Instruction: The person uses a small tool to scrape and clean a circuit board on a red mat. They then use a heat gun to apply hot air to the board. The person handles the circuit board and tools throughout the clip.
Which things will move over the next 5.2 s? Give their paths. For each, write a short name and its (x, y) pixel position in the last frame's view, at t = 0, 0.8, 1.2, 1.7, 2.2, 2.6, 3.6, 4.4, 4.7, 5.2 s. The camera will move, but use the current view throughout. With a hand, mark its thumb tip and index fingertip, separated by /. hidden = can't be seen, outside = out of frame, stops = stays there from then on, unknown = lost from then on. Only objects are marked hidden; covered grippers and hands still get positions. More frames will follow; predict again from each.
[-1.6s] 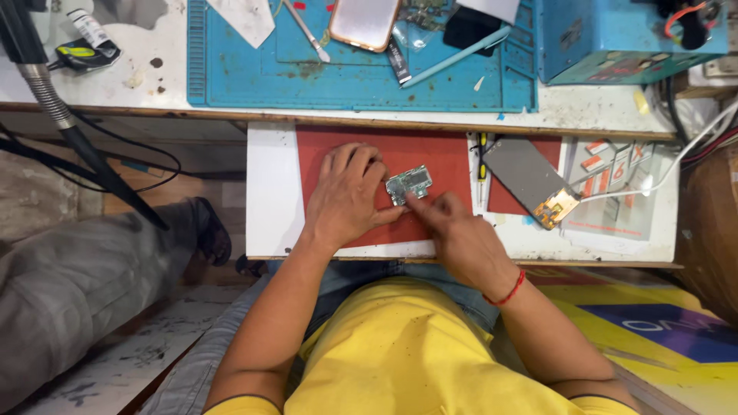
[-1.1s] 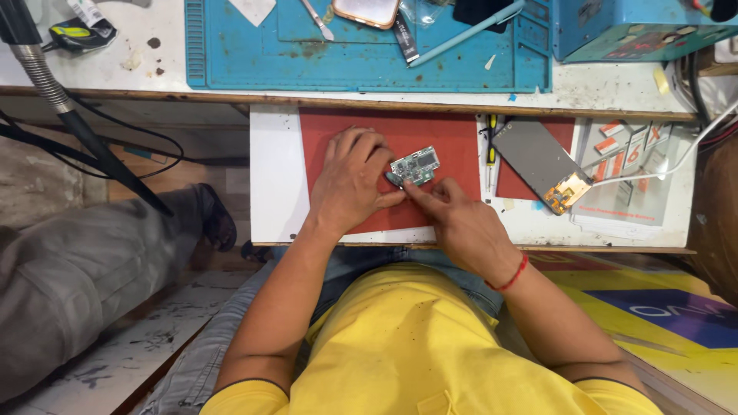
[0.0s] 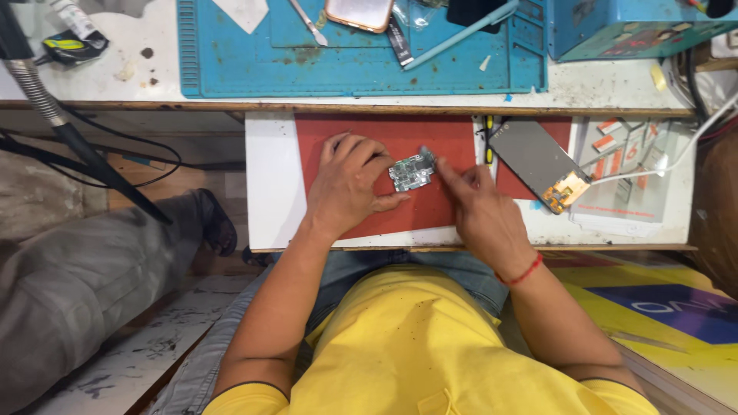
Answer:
purple and teal toothbrush: (452, 184) (446, 184) (432, 201) (440, 196) (431, 203) (476, 183) (494, 223) (446, 187) (452, 191) (446, 187)
right hand: (456, 208)/(435, 171) (457, 214)/(430, 175) (444, 210)/(422, 173) (452, 206)/(427, 167) (448, 211)/(422, 175) (483, 182)/(473, 141) (487, 232)/(470, 224) (458, 205)/(433, 171) (455, 206)/(440, 174) (452, 203)/(432, 169)

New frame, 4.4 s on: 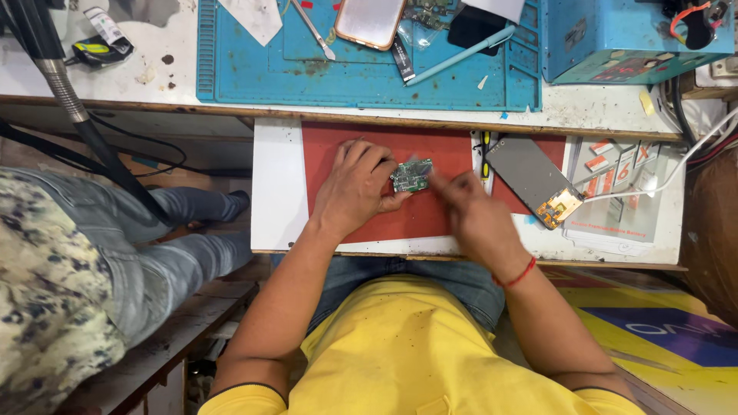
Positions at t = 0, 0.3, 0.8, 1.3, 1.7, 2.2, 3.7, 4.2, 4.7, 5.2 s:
purple and teal toothbrush: (445, 194) (451, 198) (445, 194) (427, 194) (426, 210) (440, 205) (444, 202) (440, 194) (447, 195) (436, 206)
right hand: (456, 212)/(434, 179) (453, 213)/(440, 182) (450, 209)/(432, 176) (439, 213)/(419, 179) (442, 222)/(414, 192) (450, 217)/(422, 184) (447, 214)/(426, 183) (448, 216)/(424, 181) (451, 208)/(436, 174) (444, 220)/(423, 190)

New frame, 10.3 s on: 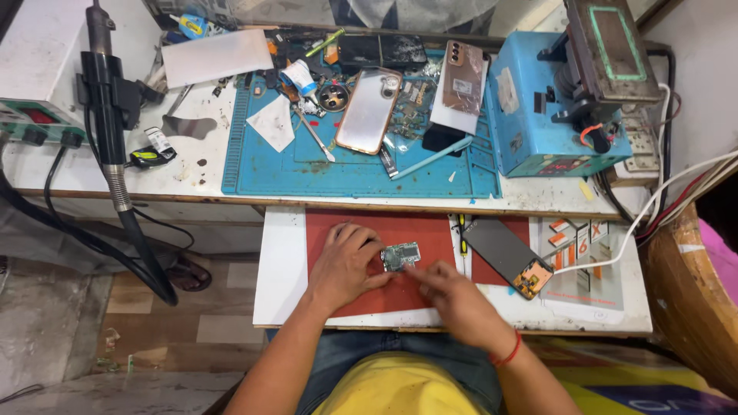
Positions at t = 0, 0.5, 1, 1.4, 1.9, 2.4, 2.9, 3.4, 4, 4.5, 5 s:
purple and teal toothbrush: (429, 282) (433, 279) (521, 247) (416, 294) (414, 287) (424, 279) (419, 278) (424, 287) (432, 279) (423, 279) (423, 279)
left hand: (389, 277)/(381, 250) (397, 281)/(382, 253) (396, 277)/(380, 252) (384, 262)/(381, 255) (389, 282)/(378, 255) (398, 276)/(385, 250) (393, 276)/(381, 248) stops
right hand: (431, 294)/(404, 267) (435, 270)/(422, 246) (528, 237)/(523, 211) (426, 306)/(402, 279) (427, 294)/(406, 265) (435, 290)/(417, 261) (428, 285)/(407, 255) (434, 293)/(414, 266) (434, 292)/(417, 265) (426, 290)/(409, 261) (428, 290)/(407, 263)

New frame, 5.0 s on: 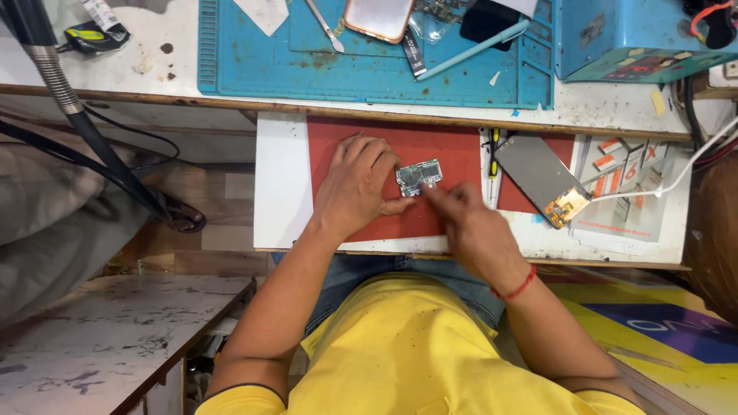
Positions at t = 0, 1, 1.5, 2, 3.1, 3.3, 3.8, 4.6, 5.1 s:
purple and teal toothbrush: (442, 204) (440, 215) (457, 193) (455, 194) (467, 191) (446, 206) (444, 207) (455, 192) (450, 193)
right hand: (447, 217)/(425, 186) (449, 224)/(428, 194) (463, 220)/(439, 185) (458, 215)/(439, 182) (470, 213)/(448, 182) (461, 219)/(436, 183) (459, 225)/(431, 192) (460, 215)/(436, 185) (455, 217)/(434, 186)

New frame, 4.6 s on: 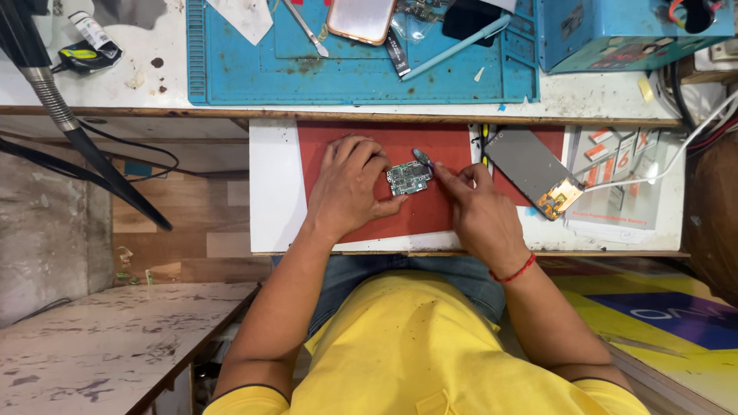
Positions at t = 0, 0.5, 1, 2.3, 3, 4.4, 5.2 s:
purple and teal toothbrush: (449, 183) (444, 185) (437, 188) (462, 201) (486, 189) (500, 190) (500, 190)
black heat gun with hose: (17, 29) (17, 29) (17, 29) (17, 29) outside (320, 202) (342, 225)
left hand: (402, 200)/(387, 167) (403, 199)/(387, 166) (403, 202)/(385, 161) (399, 200)/(388, 169) (68, 6)/(54, 3) (333, 187)/(335, 170) (372, 214)/(362, 190)
right hand: (455, 206)/(430, 178) (450, 209)/(428, 179) (449, 209)/(423, 179) (465, 221)/(450, 191) (488, 206)/(490, 181) (443, 191)/(446, 155) (430, 185)/(429, 154)

